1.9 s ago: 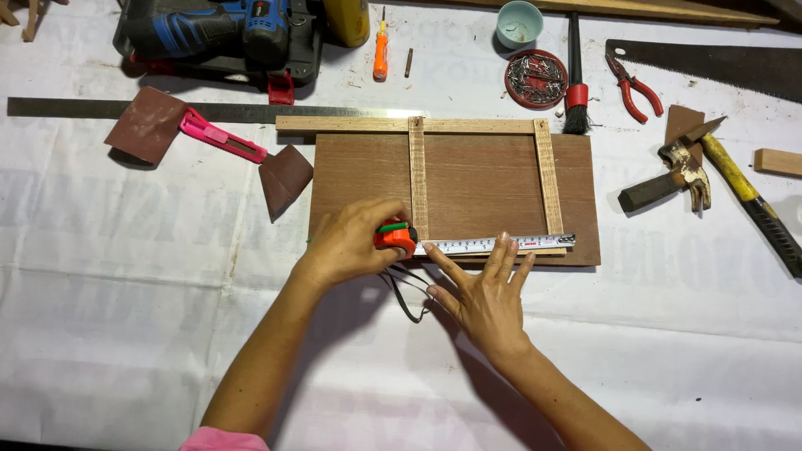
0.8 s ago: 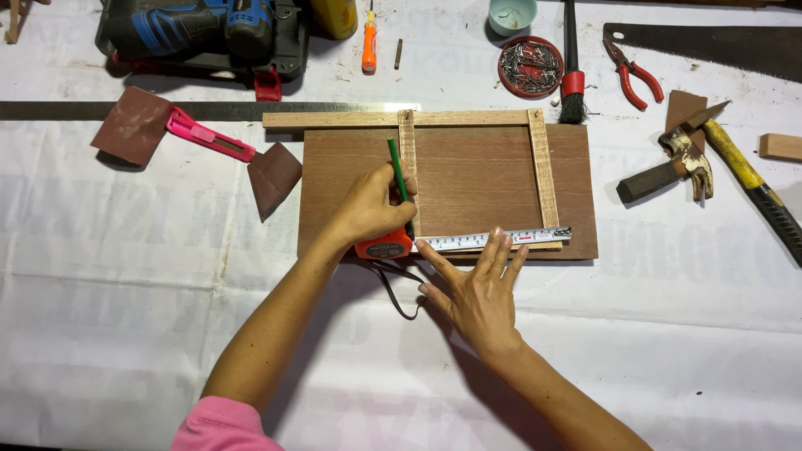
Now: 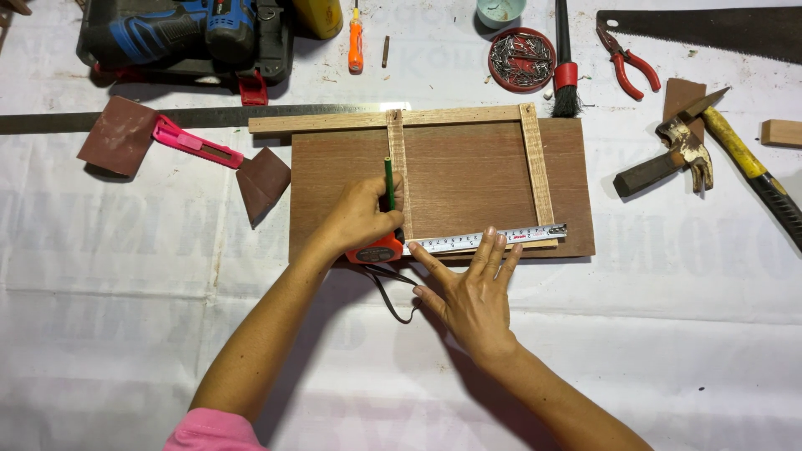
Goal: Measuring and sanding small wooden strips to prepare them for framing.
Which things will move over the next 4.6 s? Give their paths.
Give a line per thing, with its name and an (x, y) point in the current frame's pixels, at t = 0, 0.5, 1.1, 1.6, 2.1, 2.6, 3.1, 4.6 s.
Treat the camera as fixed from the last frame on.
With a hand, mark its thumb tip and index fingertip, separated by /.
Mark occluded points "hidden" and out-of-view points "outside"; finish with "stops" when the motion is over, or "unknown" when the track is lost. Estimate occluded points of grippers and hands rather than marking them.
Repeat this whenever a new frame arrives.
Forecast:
orange tape measure: (376, 251) (376, 250) (379, 253) (392, 252) (380, 259) (385, 273) (424, 282) (713, 141)
green pencil: (390, 185) (384, 184) (386, 187) (372, 221) (365, 249) (377, 266) (413, 265) (672, 115)
left hand: (395, 216)/(392, 209) (394, 215)/(391, 209) (393, 216)/(392, 213) (394, 210)/(398, 208) (405, 278)/(377, 248) (409, 290)/(383, 260) (445, 288)/(418, 260) (703, 166)/(680, 119)
right hand: (413, 289)/(412, 241) (413, 287)/(412, 239) (414, 289)/(411, 242) (427, 281)/(409, 242) (480, 262)/(452, 232) (485, 252)/(468, 239) (495, 254)/(494, 244) (701, 171)/(703, 153)

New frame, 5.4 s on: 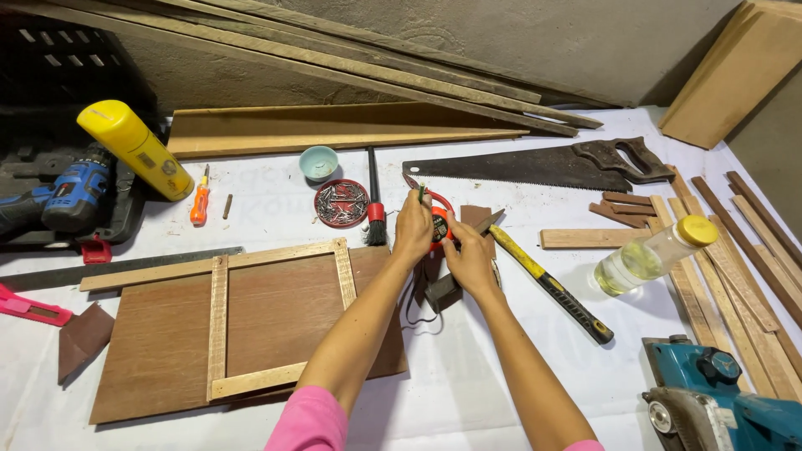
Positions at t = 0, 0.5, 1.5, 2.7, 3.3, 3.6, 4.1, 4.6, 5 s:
orange tape measure: (437, 228) (437, 226) (407, 224) stops
green pencil: (420, 195) (431, 210) (246, 259) outside outside outside stops
short light wooden strip: (276, 377) (276, 377) (276, 377) (276, 377) (276, 377) (276, 377) (245, 382) (266, 368) (253, 366)
left hand: (428, 195)/(423, 202) (426, 213)/(430, 203) (234, 294)/(232, 280) outside outside (24, 357)/(25, 343) (174, 419)/(170, 379) (195, 402)/(193, 382) (182, 408)/(184, 367)
right hand: (445, 241)/(449, 211) (443, 242)/(445, 213) (251, 309)/(239, 276) outside outside (25, 379)/outside (223, 395)/(221, 354) (308, 382)/(307, 346) (310, 386)/(304, 352)

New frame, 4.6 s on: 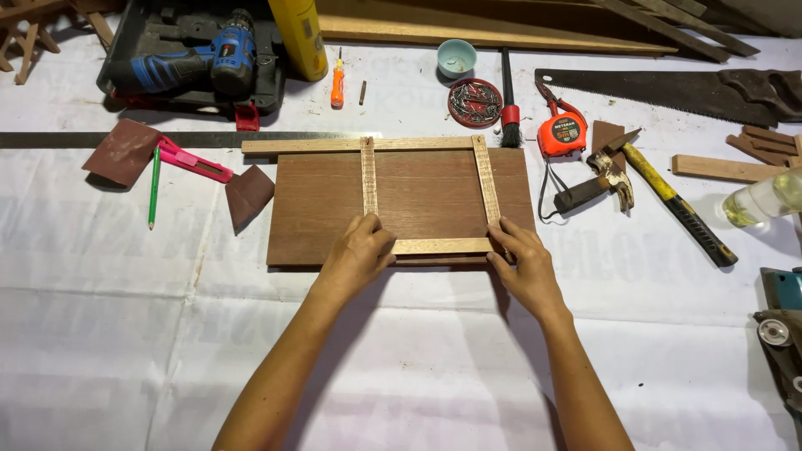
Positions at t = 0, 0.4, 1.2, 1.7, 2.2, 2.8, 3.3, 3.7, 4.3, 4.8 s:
short light wooden strip: (436, 246) (430, 241) (431, 248) (430, 248) (419, 247) (420, 247) (424, 248) (446, 249) stops
left hand: (393, 259)/(390, 243) (385, 261)/(384, 230) (377, 260)/(381, 242) (383, 264)/(387, 237) (466, 244)/(472, 241) (484, 253)/(477, 244) (487, 245)/(482, 242) (499, 204)/(497, 191) (473, 121)/(474, 116) (471, 115)/(473, 111)
right hand: (489, 256)/(489, 227) (491, 259)/(487, 231) (498, 256)/(492, 234) (498, 256)/(494, 233) (499, 255)/(496, 234) (498, 253)/(495, 234) (501, 255)/(495, 233) (525, 212)/(519, 191) (497, 120)/(497, 116) (494, 122)/(491, 114)

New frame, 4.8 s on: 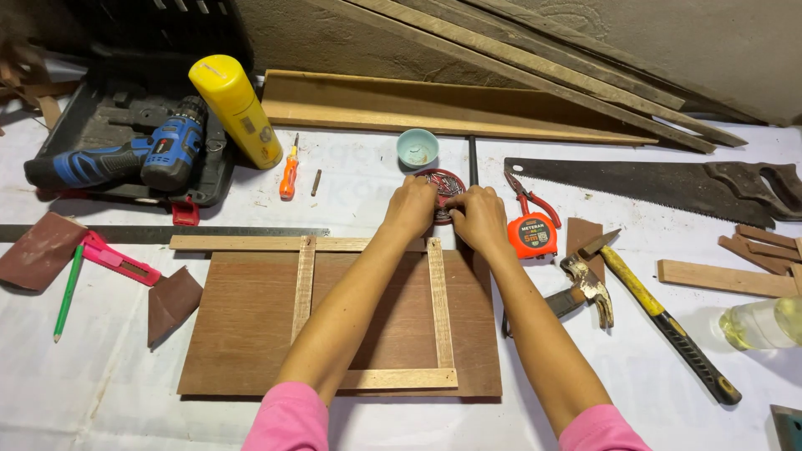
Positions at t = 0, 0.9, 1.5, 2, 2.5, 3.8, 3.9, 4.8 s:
short-handled claw hammer: (578, 294) (578, 294) (578, 294) (578, 294) (574, 285) (344, 358) (334, 369) (303, 390)
short light wooden strip: (381, 378) (381, 378) (381, 378) (381, 378) (381, 378) (381, 378) (381, 378) (352, 398)
small metal nail: hidden (426, 184) (444, 200) (512, 267) hidden hidden hidden hidden
left hand: (429, 202)/(430, 199) (432, 184)/(428, 190) (441, 198)/(436, 200) (505, 266)/(498, 268) (559, 311)/(574, 283) (360, 365)/(343, 354) (346, 374)/(329, 363) (320, 389)/(300, 380)
right hand: (453, 212)/(449, 203) (449, 196)/(447, 179) (450, 201)/(450, 195) (521, 282)/(516, 261) (596, 327)/(590, 313) (441, 399)/(438, 377) (436, 403)/(436, 377) (427, 397)/(426, 375)

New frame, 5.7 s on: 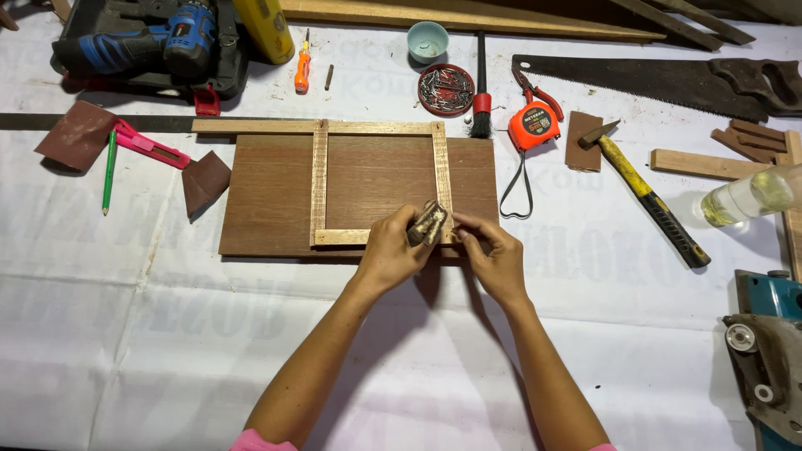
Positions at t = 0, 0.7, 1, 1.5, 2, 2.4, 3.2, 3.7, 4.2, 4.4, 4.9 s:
short-handled claw hammer: (426, 224) (421, 221) (419, 224) (421, 225) (432, 221) (453, 222) (460, 227) (454, 222) (453, 217) (453, 221) (429, 213)
left hand: (430, 239)/(425, 226) (435, 233)/(431, 223) (434, 236)/(432, 218) (434, 237)/(432, 218) (447, 231)/(441, 214) (454, 233)/(442, 228) (456, 236)/(444, 230) (453, 235)/(444, 226) (453, 231)/(443, 221) (453, 233)/(439, 225) (428, 233)/(436, 210)
right hand: (462, 234)/(456, 218) (456, 234)/(451, 229) (456, 234)/(450, 227) (456, 235)/(448, 225) (457, 232)/(468, 216) (461, 234)/(477, 216) (460, 233)/(476, 217) (460, 230)/(475, 215) (458, 233)/(473, 212) (456, 233)/(471, 211) (455, 238)/(463, 200)

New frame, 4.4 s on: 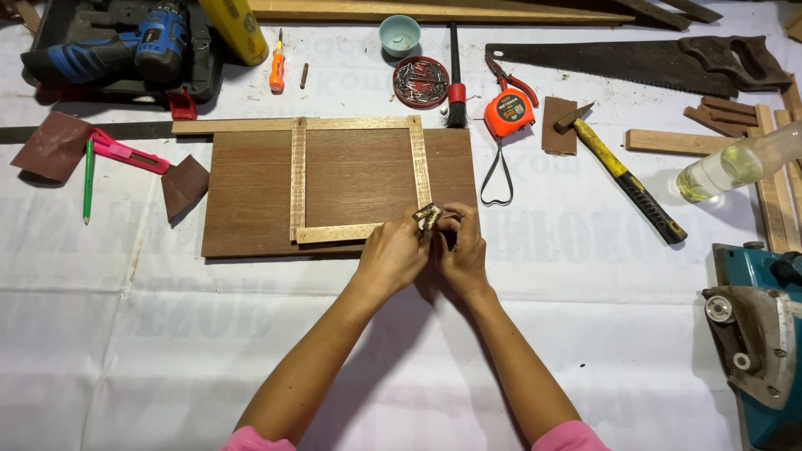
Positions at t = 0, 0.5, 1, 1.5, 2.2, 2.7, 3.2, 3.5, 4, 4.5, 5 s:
short-handled claw hammer: (426, 218) (405, 210) (404, 213) (408, 215) (427, 216) (424, 212) (420, 211) (409, 210) (394, 216) stops
left hand: (429, 230)/(416, 223) (406, 231)/(413, 208) (402, 237)/(409, 212) (410, 231)/(411, 213) (427, 229)/(419, 224) (426, 223)/(419, 214) (427, 220)/(417, 217) (418, 226)/(413, 220) (396, 233)/(395, 212) stops
right hand: (435, 230)/(447, 207) (433, 235)/(438, 196) (434, 231)/(428, 215) (432, 230)/(431, 221) (439, 229)/(436, 225) (438, 229)/(435, 223) (439, 231)/(432, 226) stops

